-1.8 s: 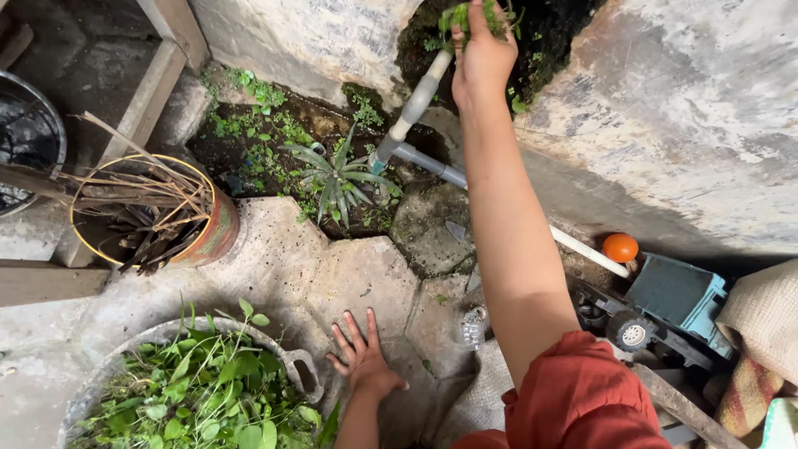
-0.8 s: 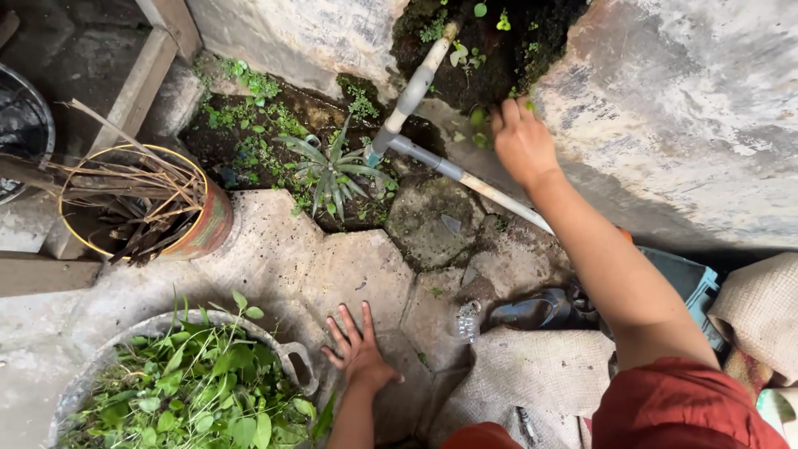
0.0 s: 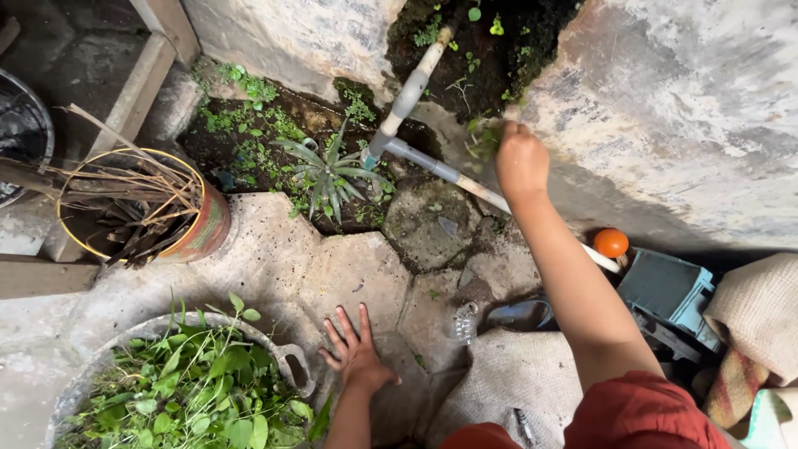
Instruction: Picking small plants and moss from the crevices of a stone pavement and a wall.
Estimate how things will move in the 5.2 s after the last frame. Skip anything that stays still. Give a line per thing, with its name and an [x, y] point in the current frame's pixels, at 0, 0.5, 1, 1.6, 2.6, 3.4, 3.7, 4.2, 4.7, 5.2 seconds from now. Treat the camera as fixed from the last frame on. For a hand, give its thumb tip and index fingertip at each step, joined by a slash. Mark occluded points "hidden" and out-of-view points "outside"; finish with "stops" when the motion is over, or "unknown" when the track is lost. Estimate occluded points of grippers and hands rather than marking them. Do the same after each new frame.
handful of leafy weeds and moss: [485, 138] [445, 134] [473, 14] [455, 52] [422, 15] outside outside [488, 119] [519, 94] [515, 109]
left hand: [400, 383]/[360, 303] [399, 381]/[357, 302] [396, 384]/[355, 305] [395, 379]/[355, 300] [401, 375]/[357, 298] [404, 374]/[360, 298] stops
right hand: [514, 140]/[512, 128] [452, 150]/[451, 138] [486, 27]/[487, 25] [476, 71]/[463, 40] [416, 26]/outside outside outside [490, 87]/[476, 96] [525, 67]/[502, 91] [520, 86]/[507, 98]

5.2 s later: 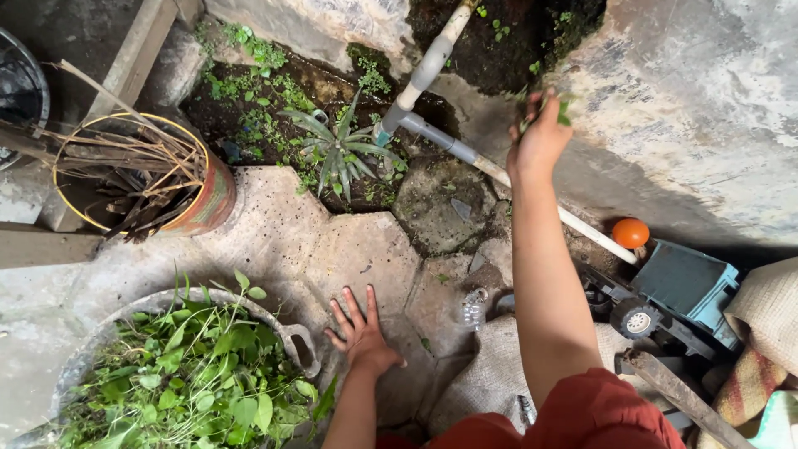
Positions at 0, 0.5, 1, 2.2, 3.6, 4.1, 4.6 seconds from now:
gray two-handled tub of weeds: [185, 377] [185, 377] [185, 377] [185, 377] [196, 441] [245, 416] [395, 344]
handful of leafy weeds and moss: [546, 112] [328, 264] hidden hidden hidden hidden hidden
left hand: [406, 366]/[367, 285] [401, 368]/[363, 294] [389, 375]/[363, 331] [366, 364]/[359, 341] outside outside [283, 395]/[285, 390]
right hand: [554, 89]/[539, 100] [311, 263]/[308, 277] outside [451, 207]/[449, 199] outside/[287, 426] [349, 444]/[339, 419] [490, 378]/[484, 369]

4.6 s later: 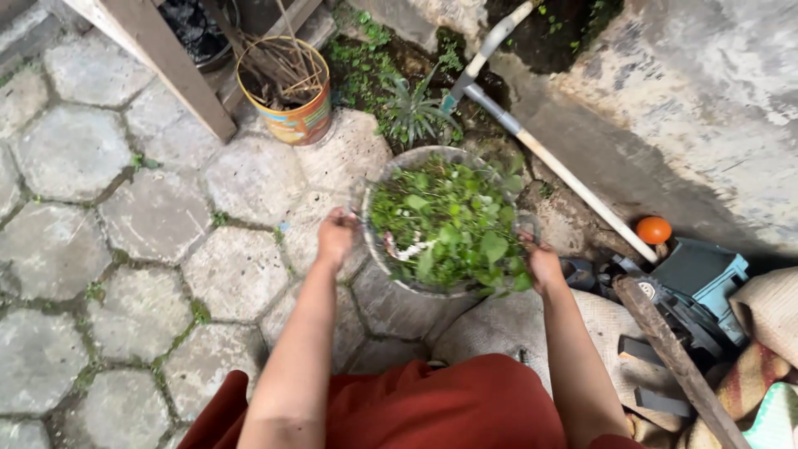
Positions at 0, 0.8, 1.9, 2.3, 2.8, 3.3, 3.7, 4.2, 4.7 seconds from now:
gray two-handled tub of weeds: [441, 222] [432, 33] stops
handful of small green weeds: hidden hidden hidden hidden hidden hidden hidden [354, 2] outside
left hand: [353, 215]/[355, 213] [368, 198]/[373, 186] [345, 112]/[314, 98] [347, 107]/[322, 103] [345, 106]/[321, 102] [343, 102]/[318, 96] [348, 103]/[321, 98] [345, 105]/[321, 101] [344, 99]/[318, 94]
right hand: [521, 239]/[517, 233] [554, 165]/[574, 144] outside outside outside outside outside outside outside

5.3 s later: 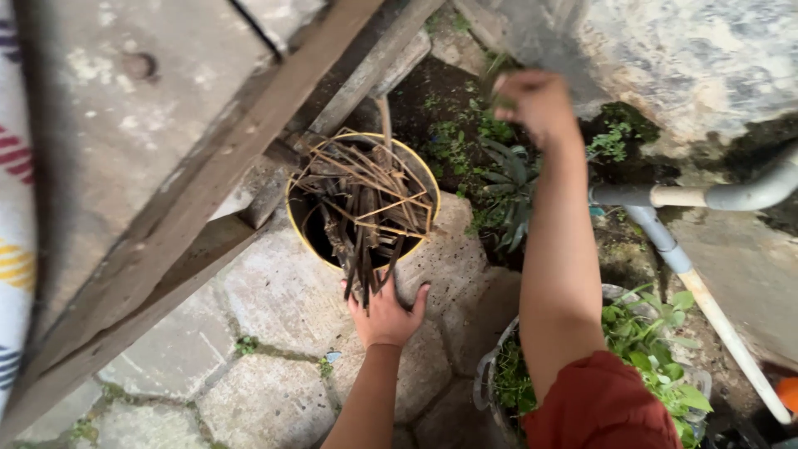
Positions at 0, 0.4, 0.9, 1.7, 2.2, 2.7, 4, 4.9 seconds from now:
handful of small green weeds: [496, 85] [450, 120] [439, 132] [505, 114] [582, 138] [578, 134] [451, 139] [673, 310]
left hand: [425, 286]/[386, 259] [425, 281]/[385, 254] [425, 281]/[385, 250] [431, 281]/[388, 246] [427, 281]/[385, 244] [429, 279]/[386, 243] [433, 275]/[389, 238] [439, 275]/[396, 238]
right hand: [502, 78]/[498, 74] [475, 108]/[462, 98] [451, 122]/[436, 123] [491, 122]/[493, 101] [601, 117]/[591, 119] [611, 114]/[597, 121] [455, 159]/[448, 139] [666, 325]/[657, 293]

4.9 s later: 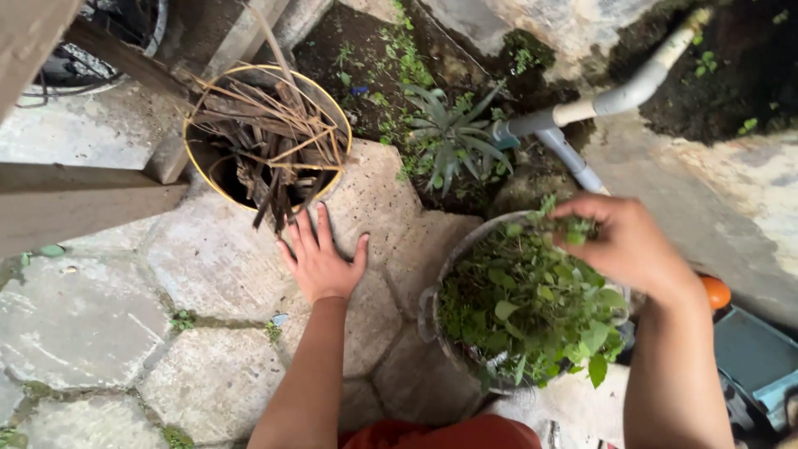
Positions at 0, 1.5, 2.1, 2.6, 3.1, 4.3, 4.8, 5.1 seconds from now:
small bunch of green sprouts: hidden [387, 120] [405, 56] [410, 29] outside outside [423, 12] [510, 63]
right hand: [559, 241]/[550, 214] [385, 124]/[393, 126] [416, 56]/[410, 66] [425, 56]/[434, 59] outside outside [428, 20]/[432, 14] [522, 49]/[515, 52]

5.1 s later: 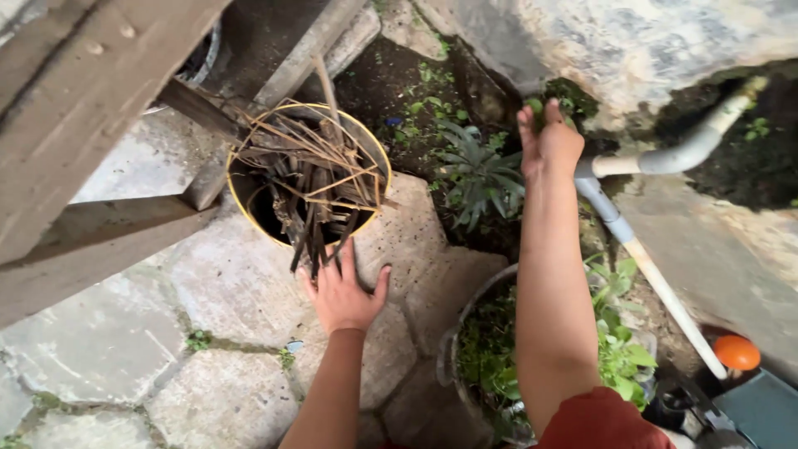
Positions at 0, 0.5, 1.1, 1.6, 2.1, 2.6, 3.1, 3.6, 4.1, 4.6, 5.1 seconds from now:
small bunch of green sprouts: [539, 110] [543, 116] outside hidden hidden hidden hidden hidden hidden hidden hidden
left hand: [387, 268]/[345, 237] [391, 277]/[344, 241] [353, 336]/[332, 302] [347, 430]/[353, 417] outside/[363, 442] outside outside outside outside outside outside
right hand: [552, 97]/[544, 99] [555, 106]/[553, 114] outside/[574, 444] outside outside/[520, 444] outside outside outside [173, 436]/[180, 426] [195, 396]/[193, 390] [214, 394]/[216, 383]

